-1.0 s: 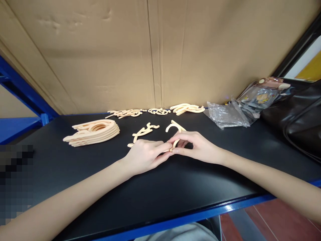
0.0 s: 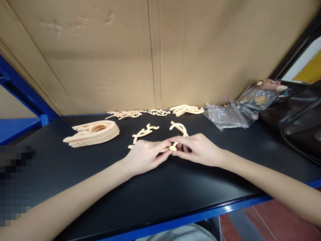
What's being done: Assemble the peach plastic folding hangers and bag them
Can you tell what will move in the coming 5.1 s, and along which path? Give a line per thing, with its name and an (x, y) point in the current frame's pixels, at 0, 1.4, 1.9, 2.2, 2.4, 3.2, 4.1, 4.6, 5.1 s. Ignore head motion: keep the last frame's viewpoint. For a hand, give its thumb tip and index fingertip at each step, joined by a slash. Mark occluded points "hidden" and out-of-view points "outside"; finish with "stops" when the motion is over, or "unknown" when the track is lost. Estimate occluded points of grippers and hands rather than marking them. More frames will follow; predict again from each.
peach plastic hanger hook: (182, 132) (175, 137) (175, 137) (175, 137) (175, 137) (172, 139) (164, 134) (165, 135) (166, 136)
peach plastic hanger arm: (151, 149) (151, 150) (150, 149) (148, 147) (142, 141) (145, 150) (148, 150) (152, 150) (152, 151)
left hand: (169, 150)/(170, 149) (169, 151)/(168, 150) (169, 150)/(168, 150) (166, 145)/(164, 145) (161, 136)/(158, 136) (163, 152)/(158, 152) (164, 153)/(160, 153) stops

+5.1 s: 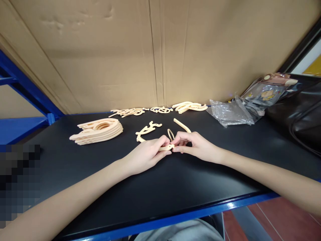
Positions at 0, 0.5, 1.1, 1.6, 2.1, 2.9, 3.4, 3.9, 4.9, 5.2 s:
peach plastic hanger hook: (170, 133) (170, 132) (175, 132) (171, 134) (168, 135) (166, 132) (164, 130) (165, 131) (165, 131) (161, 128)
peach plastic hanger arm: (155, 147) (155, 147) (155, 147) (154, 146) (154, 145) (151, 145) (150, 144) (152, 145) (151, 145) (146, 144)
peach plastic hanger arm: (186, 128) (186, 128) (186, 128) (186, 128) (186, 128) (186, 128) (186, 128) (188, 131) (186, 135) (185, 127)
left hand: (169, 151)/(165, 151) (170, 151)/(165, 151) (171, 150)/(164, 152) (171, 151)/(166, 152) (168, 148)/(170, 146) (168, 147)/(167, 147) (166, 144)/(166, 144) (167, 147)/(167, 146) (167, 147)/(168, 146) (164, 141)/(163, 142)
right hand: (174, 150)/(173, 148) (173, 151)/(172, 148) (173, 154)/(173, 150) (172, 151)/(172, 150) (174, 149)/(169, 138) (176, 144)/(173, 143) (182, 131)/(180, 126) (193, 132)/(185, 128) (184, 134)/(176, 130) (178, 136)/(178, 135)

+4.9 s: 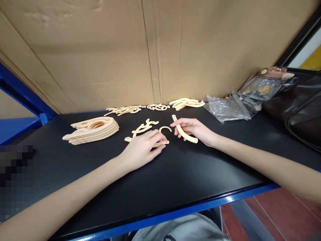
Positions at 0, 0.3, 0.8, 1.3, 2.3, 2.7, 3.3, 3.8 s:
peach plastic hanger hook: (161, 129) (157, 126) (160, 125) (162, 124) (154, 120) (154, 119) (155, 121) (157, 123)
peach plastic hanger arm: (147, 143) (142, 142) (142, 142) (144, 145) (141, 146) stops
peach plastic hanger arm: (182, 132) (181, 123) (186, 129) (179, 127) (181, 135) (183, 136) (179, 135) (179, 135)
left hand: (163, 145)/(165, 144) (161, 139)/(159, 140) (159, 137)/(161, 131) (164, 138)/(164, 123) (164, 135)/(163, 136) (165, 135)/(162, 137) (165, 137)/(163, 140) (167, 140)/(164, 142)
right hand: (181, 131)/(172, 128) (174, 133)/(174, 132) (182, 131)/(175, 131) (177, 136)/(176, 132) (173, 139)/(177, 136) (174, 140)/(178, 139) (174, 140)/(175, 139) (174, 140)/(172, 140)

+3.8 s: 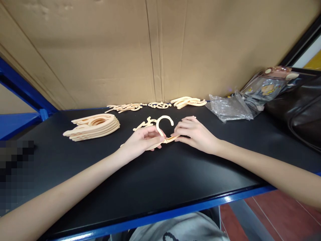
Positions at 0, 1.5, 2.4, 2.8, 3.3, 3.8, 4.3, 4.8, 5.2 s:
peach plastic hanger hook: (159, 120) (161, 125) (159, 122) (159, 122) (158, 122) (164, 117) (173, 118) (176, 115) (176, 115)
peach plastic hanger arm: (143, 145) (146, 150) (142, 146) (141, 146) (141, 146) (154, 140) (161, 134) (168, 131) (167, 131)
peach plastic hanger arm: (181, 133) (180, 135) (178, 140) (178, 142) (179, 144) (186, 138) (194, 134) (199, 129) (201, 128)
left hand: (169, 138)/(165, 140) (167, 144)/(165, 145) (165, 136)/(166, 140) (163, 135)/(166, 140) (164, 135)/(165, 140) (162, 136)/(166, 133) (158, 136)/(163, 132) (150, 129)/(157, 126) (147, 125)/(146, 125)
right hand: (176, 138)/(173, 138) (175, 143)/(170, 142) (173, 144)/(172, 143) (173, 146)/(172, 144) (172, 147)/(174, 146) (177, 138)/(178, 135) (183, 132)/(184, 129) (188, 124)/(191, 125) (177, 137)/(169, 129)

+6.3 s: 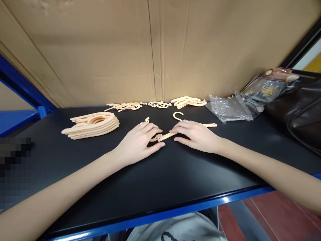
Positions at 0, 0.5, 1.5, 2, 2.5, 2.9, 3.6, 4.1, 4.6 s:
peach plastic hanger arm: (200, 126) (201, 126) (207, 127) (206, 128) (207, 128) (206, 128) (198, 122) (192, 120) (189, 120)
notched peach hanger extension: (143, 140) (143, 140) (140, 140) (141, 137) (141, 135) (141, 133) (135, 135) (134, 141) (135, 144)
left hand: (162, 141)/(161, 134) (162, 140)/(159, 140) (157, 135)/(155, 140) unknown
right hand: (176, 139)/(171, 135) (175, 138)/(171, 135) (176, 134)/(171, 135) (175, 135)/(170, 136) (172, 137)/(169, 138) (162, 139)/(164, 139) (155, 134)/(156, 135) (153, 139)/(156, 139) (151, 140)/(155, 141)

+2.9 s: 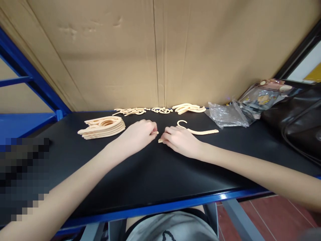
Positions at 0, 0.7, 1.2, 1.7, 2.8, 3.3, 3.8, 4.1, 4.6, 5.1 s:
peach plastic hanger hook: (179, 123) (179, 117) (173, 118) (169, 118) (172, 117) (167, 121) stops
peach plastic hanger arm: (171, 138) (166, 136) (165, 138) (165, 139) (165, 140) (164, 139) (163, 141) stops
peach plastic hanger arm: (203, 133) (195, 127) (189, 124) (187, 124) (193, 129) (187, 125) stops
notched peach hanger extension: (145, 135) (140, 137) (139, 142) (139, 145) (141, 147) (138, 147) (134, 150) stops
left hand: (154, 133)/(153, 137) (152, 138)/(146, 140) (157, 144)/(148, 142) (158, 145)/(150, 143) (157, 144)/(152, 146) (154, 140)/(146, 152) (152, 145)/(146, 155) (154, 148)/(150, 158) stops
right hand: (163, 141)/(165, 141) (157, 137)/(157, 138) (155, 141)/(158, 141) (154, 142)/(157, 143) (154, 143)/(158, 144) (153, 145)/(158, 144) (153, 148)/(157, 148) (153, 151)/(156, 150) stops

